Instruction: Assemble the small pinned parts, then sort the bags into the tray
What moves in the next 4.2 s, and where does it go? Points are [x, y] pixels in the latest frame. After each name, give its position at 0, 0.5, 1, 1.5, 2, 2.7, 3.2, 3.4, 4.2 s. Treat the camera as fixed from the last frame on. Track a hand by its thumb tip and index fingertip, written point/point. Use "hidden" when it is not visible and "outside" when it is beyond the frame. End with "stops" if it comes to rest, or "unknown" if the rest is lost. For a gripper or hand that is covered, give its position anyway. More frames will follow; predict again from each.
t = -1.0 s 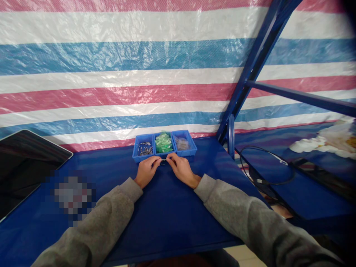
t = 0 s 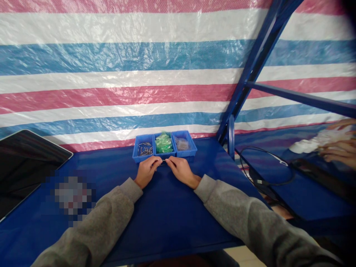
left hand: [161, 162]/[162, 163] [161, 162]/[161, 161] [158, 161]/[158, 162] [159, 161]/[161, 156] [158, 160]/[161, 155] [160, 161]/[161, 163] [159, 161]/[159, 163] [159, 161]/[160, 161] [160, 162]/[161, 160]

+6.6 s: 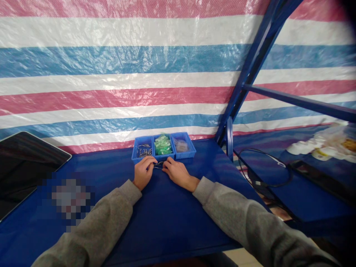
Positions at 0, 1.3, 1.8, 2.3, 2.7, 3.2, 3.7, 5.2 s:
left hand: [153, 162]/[158, 164] [160, 165]/[160, 166] [161, 166]/[161, 167] [160, 164]/[161, 164] [159, 163]/[160, 163] [160, 163]/[162, 164] [159, 163]/[161, 163] [158, 162]/[162, 157]
right hand: [163, 170]/[164, 168] [179, 168]/[174, 164] unknown

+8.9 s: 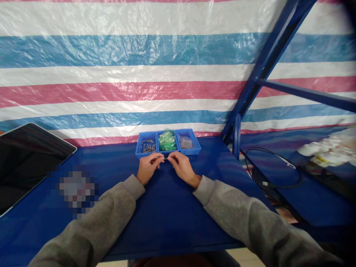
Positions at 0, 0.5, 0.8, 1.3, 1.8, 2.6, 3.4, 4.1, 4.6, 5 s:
left hand: [163, 159]/[164, 157] [161, 157]/[162, 162] [163, 159]/[163, 158] [162, 158]/[162, 159] [163, 159]/[166, 158] [164, 159]/[165, 154] [161, 156]/[160, 157] [163, 160]/[162, 157] [152, 151]/[153, 149] [155, 153]/[157, 150]

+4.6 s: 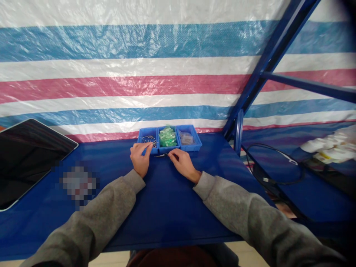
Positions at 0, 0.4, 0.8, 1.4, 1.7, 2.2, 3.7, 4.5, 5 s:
left hand: [152, 147]/[153, 145] [155, 149]/[157, 145] [161, 156]/[161, 154] [162, 157]/[161, 157] [162, 158]/[161, 159] [163, 158]/[163, 158] [164, 157]/[167, 156] [163, 154]/[164, 156] [166, 158]/[167, 157]

